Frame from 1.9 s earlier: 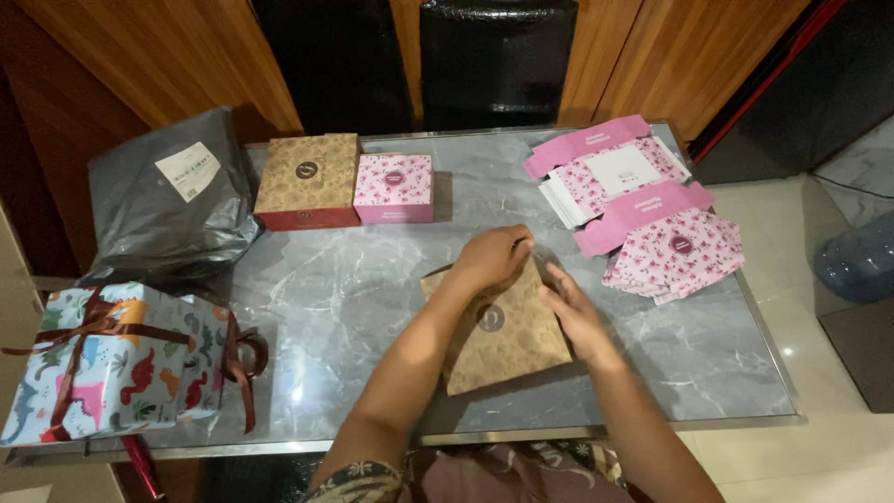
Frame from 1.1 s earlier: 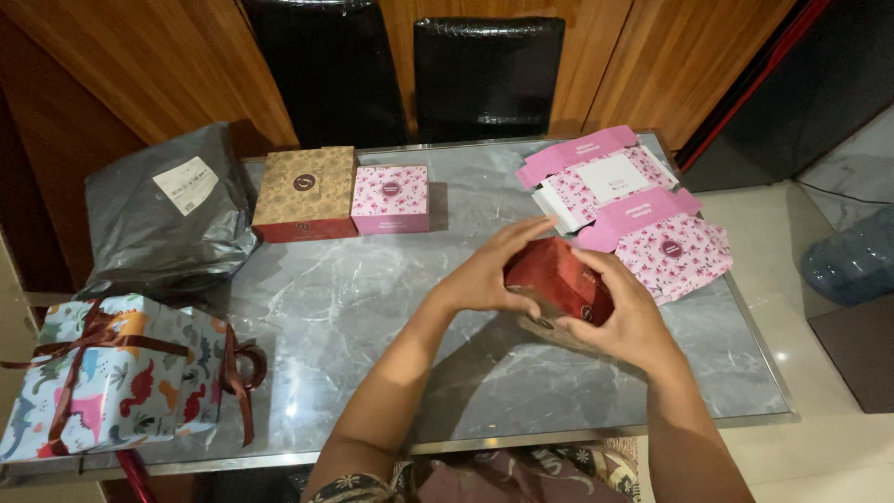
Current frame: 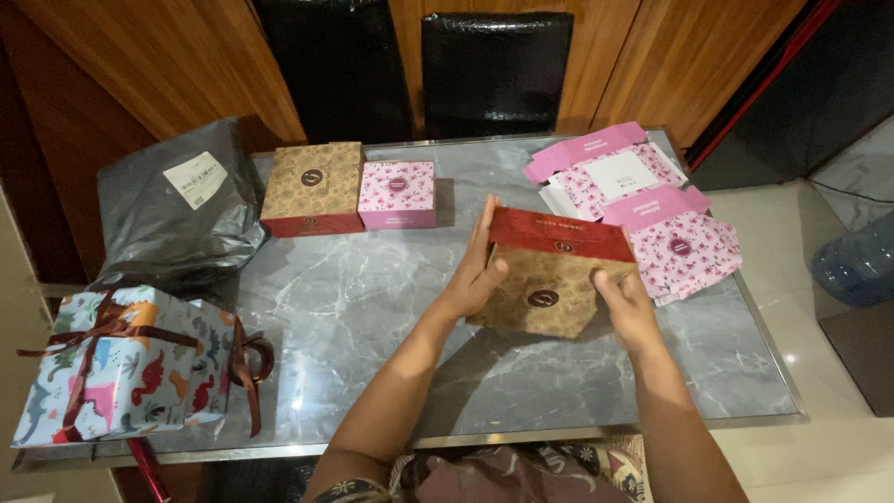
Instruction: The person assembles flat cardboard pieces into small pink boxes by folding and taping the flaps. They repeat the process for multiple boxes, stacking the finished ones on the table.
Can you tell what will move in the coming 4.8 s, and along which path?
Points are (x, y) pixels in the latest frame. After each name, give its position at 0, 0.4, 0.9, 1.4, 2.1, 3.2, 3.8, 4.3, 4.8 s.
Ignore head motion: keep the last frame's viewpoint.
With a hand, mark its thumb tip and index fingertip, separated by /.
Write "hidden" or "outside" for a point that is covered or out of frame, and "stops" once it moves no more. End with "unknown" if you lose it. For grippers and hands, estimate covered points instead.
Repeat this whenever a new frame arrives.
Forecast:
tan patterned box with red sides: (549, 275) (499, 310) (491, 316) (495, 317) (450, 320) (434, 327) (437, 326) (436, 324) (428, 316)
left hand: (503, 262)/(487, 199) (460, 261)/(454, 232) (447, 321)/(420, 288) (440, 305)/(434, 282) (416, 260)/(418, 249) (439, 264)/(439, 254) (442, 263)/(441, 250) (441, 261)/(439, 245) (502, 368)/(500, 302)
right hand: (598, 276)/(604, 249) (571, 296)/(594, 268) (509, 299)/(496, 261) (488, 269)/(479, 243) (506, 276)/(501, 263) (519, 331)/(494, 319) (516, 308)/(504, 297) (511, 323)/(502, 315) (518, 307)/(513, 295)

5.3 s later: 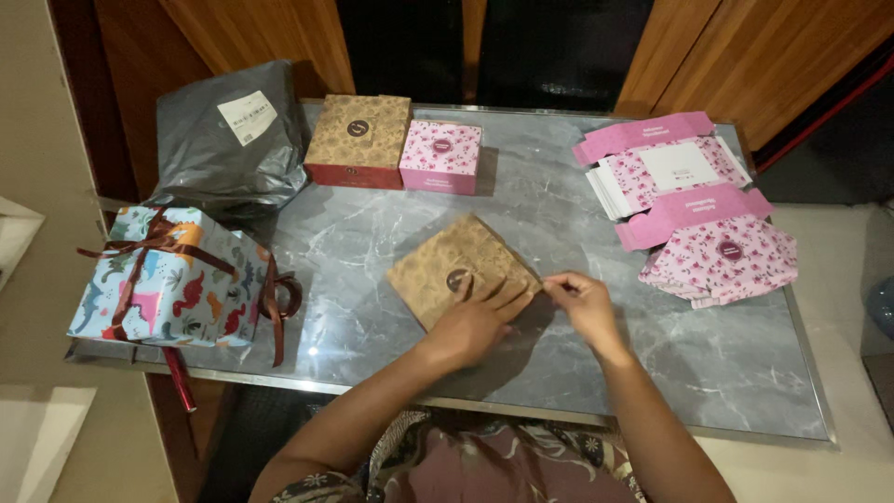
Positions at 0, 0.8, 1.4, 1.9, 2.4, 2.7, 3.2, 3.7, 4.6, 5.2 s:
tan patterned box with red sides: (461, 279) (468, 250) (463, 246) (459, 247) (472, 234) (439, 228) (360, 120) (358, 120) (352, 116) (352, 116)
left hand: (508, 334)/(529, 294) (507, 301)/(519, 283) (500, 300)/(509, 282) (485, 288)/(490, 274) (417, 268)/(414, 245) (373, 243)/(370, 223) (353, 156)/(320, 177) (341, 142)/(316, 170) (539, 223)/(528, 200) (603, 243)/(603, 233)
right hand: (547, 284)/(544, 280) (530, 293)/(527, 285) (525, 305)/(523, 292) (525, 298)/(522, 267) (519, 280)/(534, 243) (512, 236)/(509, 212) (467, 211)/(462, 194) (494, 237)/(489, 227) (653, 275)/(682, 240) (687, 274)/(681, 252)

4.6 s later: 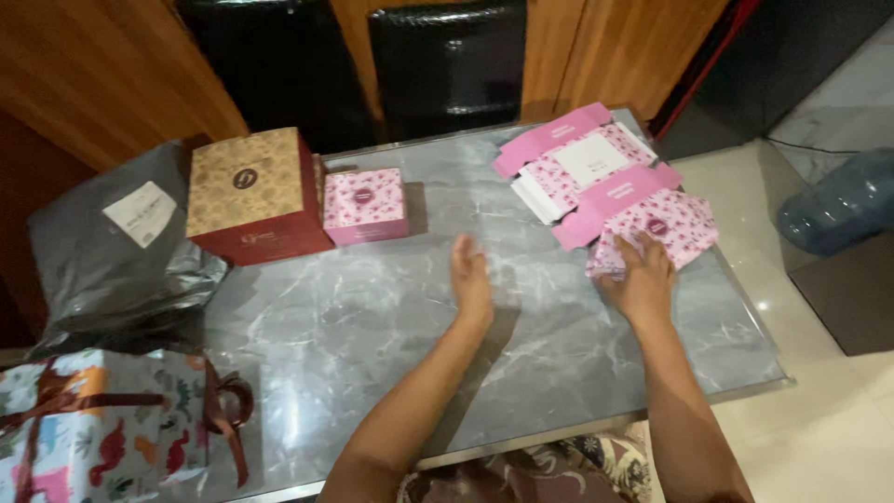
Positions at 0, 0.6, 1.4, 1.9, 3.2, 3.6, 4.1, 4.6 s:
pink floral box blank with brown inside: (657, 233) (648, 236) (497, 280) (493, 289) (484, 282) (490, 296) (493, 297) (498, 312)
left hand: (480, 254)/(464, 233) (546, 257)/(543, 246) (492, 338)/(493, 306) (517, 393)/(508, 374) (518, 397)/(490, 323) (409, 322)/(380, 302) (487, 344)/(474, 296) (390, 299)/(386, 280)
right hand: (600, 279)/(617, 240) (630, 271)/(619, 252) (579, 340)/(583, 326) (567, 369)/(565, 346) (516, 411)/(507, 357) (582, 315)/(600, 287) (511, 358)/(503, 317) (580, 289)/(586, 267)

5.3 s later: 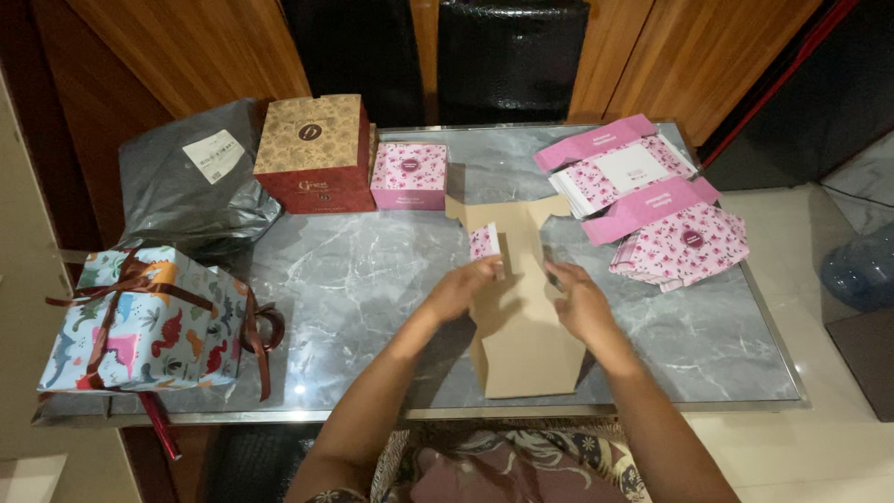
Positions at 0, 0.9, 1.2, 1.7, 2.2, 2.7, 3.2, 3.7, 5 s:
pink floral box blank with brown inside: (520, 291) (541, 275) (510, 253) (504, 273) (490, 266) (497, 266) (499, 263) (527, 276) (534, 262)
left hand: (489, 270)/(501, 257) (429, 296)/(433, 251) (415, 307)/(435, 282) (427, 293)/(430, 296) (457, 320)/(450, 308) (476, 324)/(459, 310) (482, 322)/(462, 302) (493, 367)/(506, 310) (518, 287)/(512, 283)
right hand: (560, 303)/(549, 261) (581, 220)/(570, 169) (532, 206)/(499, 176) (510, 203)/(463, 174) (565, 307)/(550, 251) (546, 349)/(553, 320) (541, 352)/(543, 351) (599, 325)/(627, 294) (542, 339)/(547, 332)

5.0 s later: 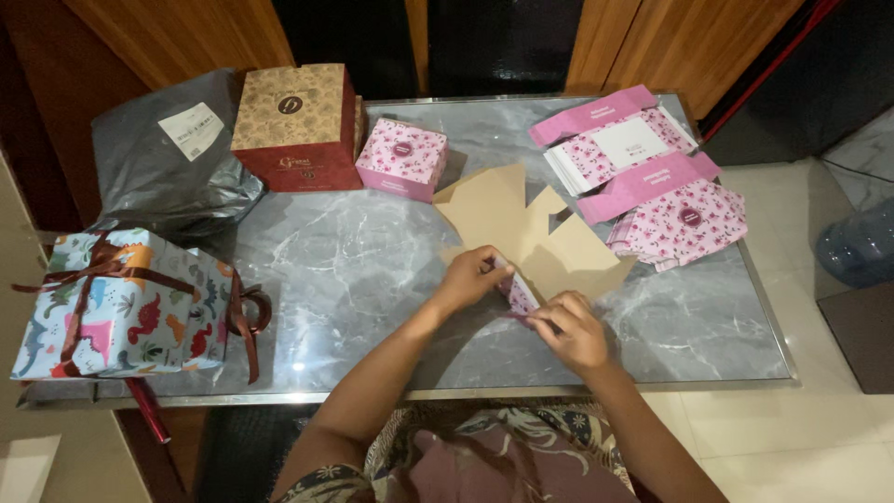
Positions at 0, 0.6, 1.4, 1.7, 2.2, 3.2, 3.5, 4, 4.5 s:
pink floral box blank with brown inside: (527, 245) (526, 245) (524, 263) (526, 272) (489, 279) (483, 269) (511, 256) (572, 203) (569, 242)
left hand: (510, 271)/(504, 267) (513, 263)/(511, 267) (499, 293)/(499, 294) (502, 307)/(499, 311) (527, 271)/(514, 293) (521, 283)/(536, 296) (542, 283)/(555, 301) (543, 291)/(549, 283) (503, 284)/(518, 266)
right hand: (533, 324)/(539, 317) (549, 299)/(559, 302) (616, 281)/(681, 263) (603, 291)/(633, 265) (569, 304)/(553, 280) (544, 319)/(548, 312) (563, 318)/(572, 282) (555, 316)/(602, 268) (590, 278)/(595, 267)

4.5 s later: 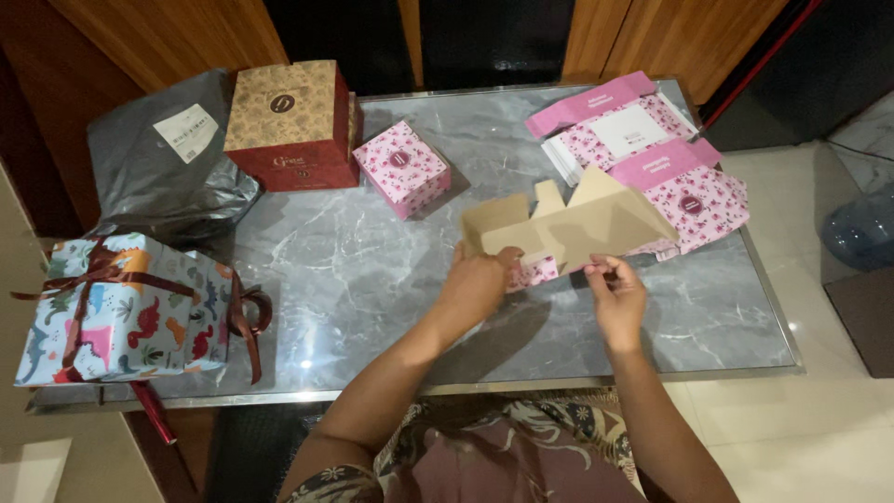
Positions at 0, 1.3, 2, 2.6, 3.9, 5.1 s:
pink floral box blank with brown inside: (566, 231) (532, 227) (561, 223) (551, 233) (543, 219) (546, 227)
left hand: (500, 275)/(515, 256) (531, 285)/(542, 236) (543, 266)/(538, 221) (490, 224)/(511, 219) (508, 244)/(535, 245) (525, 250)/(537, 241)
right hand: (588, 266)/(593, 255) (553, 278)/(556, 266) (557, 278)/(562, 264) (555, 290)/(565, 265) (580, 242)/(573, 244) (570, 244)/(582, 229)

